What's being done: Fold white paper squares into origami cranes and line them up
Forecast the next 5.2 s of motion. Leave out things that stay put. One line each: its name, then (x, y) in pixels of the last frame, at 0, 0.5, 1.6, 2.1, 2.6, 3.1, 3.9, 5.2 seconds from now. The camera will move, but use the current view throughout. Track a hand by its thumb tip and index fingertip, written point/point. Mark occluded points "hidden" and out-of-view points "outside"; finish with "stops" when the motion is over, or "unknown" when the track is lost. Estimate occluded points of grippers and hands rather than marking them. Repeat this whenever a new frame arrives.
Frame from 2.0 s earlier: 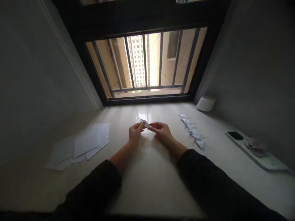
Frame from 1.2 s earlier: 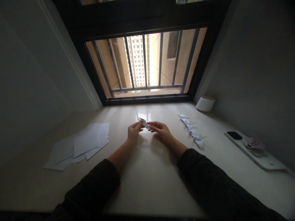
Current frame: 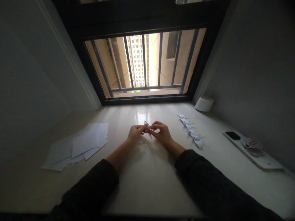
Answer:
right hand: (148, 131)/(147, 129) (146, 132)/(148, 134) (150, 125)/(150, 125) (150, 126)/(151, 126) (149, 126)/(149, 126) (151, 127)/(150, 128) (148, 131)/(147, 128) (148, 131)/(147, 129)

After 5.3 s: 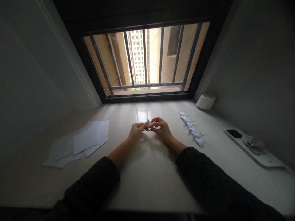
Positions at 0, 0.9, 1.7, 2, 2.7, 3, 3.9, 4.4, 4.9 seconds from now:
left hand: (148, 122)/(150, 128) (147, 122)/(149, 123) (148, 122)/(148, 121) stops
right hand: (148, 128)/(148, 127) (150, 124)/(150, 123) (150, 124)/(150, 124) (150, 124)/(150, 123) (150, 125)/(150, 120) (150, 124)/(149, 121) (151, 123)/(149, 123) (151, 124)/(150, 123) (151, 124)/(151, 120)

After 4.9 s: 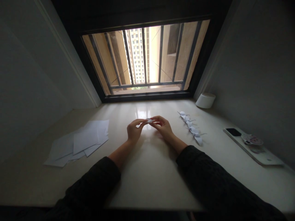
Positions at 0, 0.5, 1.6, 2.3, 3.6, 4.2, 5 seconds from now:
left hand: (147, 122)/(147, 120) (148, 123)/(145, 119) (147, 121)/(147, 120) (153, 127)/(153, 127) (152, 126)/(152, 127) (150, 123)/(150, 124) (148, 121)/(150, 122)

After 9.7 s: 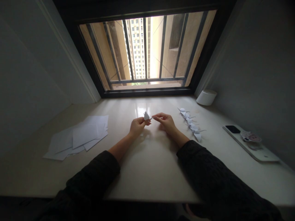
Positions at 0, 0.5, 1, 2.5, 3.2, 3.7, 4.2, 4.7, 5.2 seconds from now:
left hand: (150, 120)/(150, 121) (150, 121)/(151, 122) (151, 121)/(151, 123) (152, 121)/(152, 122) (149, 118)/(148, 115) (147, 117)/(148, 117) (146, 116)/(146, 115) (149, 119)/(149, 118) (147, 118)/(148, 118)
right hand: (154, 117)/(153, 117) (154, 117)/(154, 118) (155, 117)/(154, 119) (153, 117)/(154, 119) (151, 118)/(152, 120) (148, 122)/(149, 120) stops

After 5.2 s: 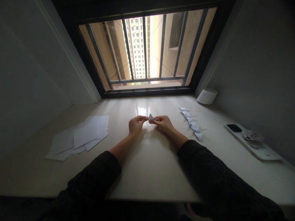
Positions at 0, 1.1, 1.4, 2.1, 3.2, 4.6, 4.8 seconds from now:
right hand: (150, 121)/(150, 121) (151, 120)/(151, 122) (150, 122)/(150, 122) (150, 120)/(150, 122) (151, 120)/(151, 121) (154, 116)/(153, 117) (153, 118)/(153, 120)

